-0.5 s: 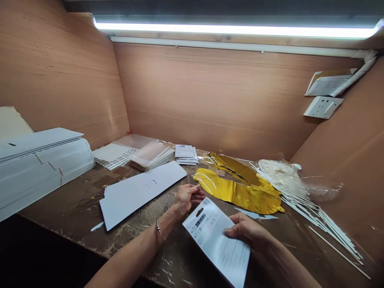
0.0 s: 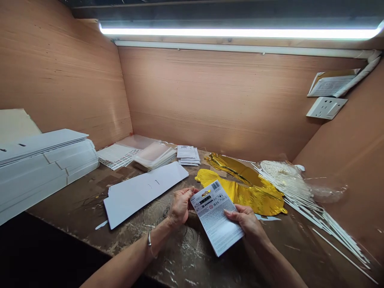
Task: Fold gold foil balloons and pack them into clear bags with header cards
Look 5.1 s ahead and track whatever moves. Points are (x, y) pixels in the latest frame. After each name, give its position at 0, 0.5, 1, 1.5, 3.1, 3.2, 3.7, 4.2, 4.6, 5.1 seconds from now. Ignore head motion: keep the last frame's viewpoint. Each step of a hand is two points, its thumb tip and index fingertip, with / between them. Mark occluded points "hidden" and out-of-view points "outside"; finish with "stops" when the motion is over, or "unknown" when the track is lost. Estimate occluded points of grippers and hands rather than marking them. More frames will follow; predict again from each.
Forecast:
white printed header card: (217, 218) (216, 196) (215, 198) (215, 194) (214, 194) (215, 194) (214, 190) (216, 191) stops
clear plastic bag: (207, 206) (214, 201) (215, 200) (215, 197) (215, 197) (216, 197) (216, 192) (218, 193) stops
white plastic straw: hidden hidden hidden hidden (277, 199) (274, 200) (241, 207) (239, 202) (245, 196) (244, 186)
left hand: (196, 188)/(200, 193) (214, 187)/(216, 183) (209, 203)/(213, 198) (206, 196)/(209, 195) (219, 213)/(221, 215) (219, 212)/(221, 214) (223, 208)/(222, 208) (227, 202)/(222, 203) (239, 197)/(227, 197) (239, 204)/(234, 204)
right hand: (225, 211)/(222, 211) (231, 193)/(232, 183) (224, 204)/(221, 201) unknown

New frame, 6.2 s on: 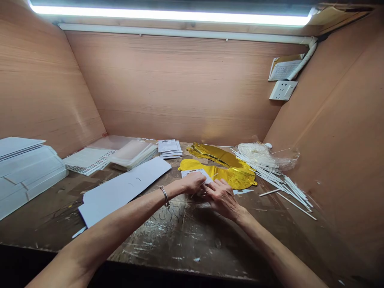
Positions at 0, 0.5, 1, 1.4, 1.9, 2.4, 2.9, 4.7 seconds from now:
white printed header card: (196, 177) (196, 180) (197, 179) (195, 182) (195, 182) (194, 183) (194, 185) hidden
clear plastic bag: (197, 178) (199, 182) (199, 182) (197, 185) (197, 185) (196, 187) (195, 188) hidden
left hand: (202, 187)/(201, 187) (211, 193)/(199, 193) (204, 193)/(200, 193) (202, 193)/(197, 194) (198, 196)/(197, 198) (196, 206)/(198, 199) (200, 193)/(202, 183) unknown
right hand: (207, 193)/(204, 190) (214, 211)/(216, 217) (209, 202)/(203, 201) (222, 203)/(219, 207) (260, 184)/(250, 177) (212, 201)/(211, 199) (211, 203)/(208, 205) (197, 220)/(194, 221)

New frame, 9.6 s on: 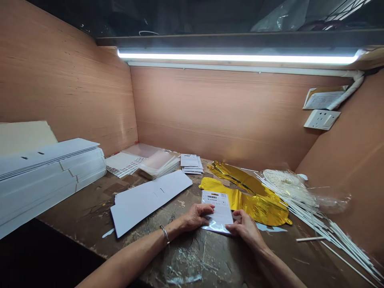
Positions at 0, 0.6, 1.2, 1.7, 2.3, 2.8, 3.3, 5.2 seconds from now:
white printed header card: (217, 211) (214, 183) (192, 159) stops
clear plastic bag: (217, 213) (214, 183) (192, 159) stops
gold foil balloon: (247, 203) (247, 203) (247, 203) (239, 196) (256, 203) (263, 184) (256, 183) (233, 216)
left hand: (209, 226)/(216, 217) (205, 195)/(203, 182) (186, 163)/(185, 163) (227, 179)/(226, 176) (264, 192)/(262, 196) (257, 174)/(257, 177) (252, 172)/(252, 174) unknown
right hand: (229, 226)/(230, 217) (226, 189)/(227, 193) (198, 161)/(200, 164) (258, 197)/(258, 189) (267, 194)/(267, 196) (280, 166)/(285, 165) (270, 169)/(275, 161) (275, 273)/(263, 270)

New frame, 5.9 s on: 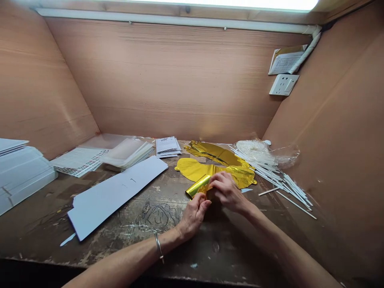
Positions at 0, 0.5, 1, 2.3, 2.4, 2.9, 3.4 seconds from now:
gold foil balloon: (202, 187) (197, 200) (198, 194) (203, 193) (203, 194) (201, 195) (188, 189)
left hand: (209, 200)/(209, 203) (196, 197)/(197, 192) (203, 229)/(202, 201) (194, 195)/(195, 190) (193, 196)/(195, 189) (197, 194)/(198, 192) (167, 187)/(165, 181)
right hand: (212, 191)/(209, 192) (187, 192)/(186, 187) (204, 192)/(198, 188) (212, 193)/(211, 193) (211, 200)/(209, 197) (209, 192)/(207, 195) (193, 184)/(200, 189)

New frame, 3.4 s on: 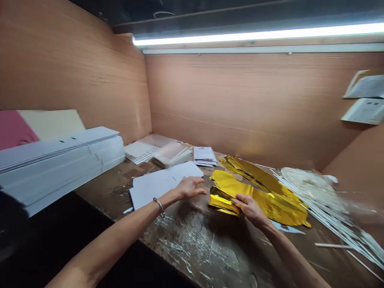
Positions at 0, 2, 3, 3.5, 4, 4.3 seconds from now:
gold foil balloon: (224, 202) (207, 198) (234, 215) (237, 219) hidden hidden
white printed header card: (163, 183) (168, 179) (206, 181) (223, 206) (239, 216) (238, 218)
left hand: (205, 194)/(202, 187) (165, 189)/(159, 190) (209, 190)/(198, 174) (215, 194)/(216, 191) (239, 245)/(235, 214) (239, 250)/(235, 215)
right hand: (231, 199)/(238, 206) (214, 194)/(218, 200) (241, 214)/(247, 222) (247, 214)/(252, 221) (254, 205)/(253, 205) (247, 205)/(246, 205)

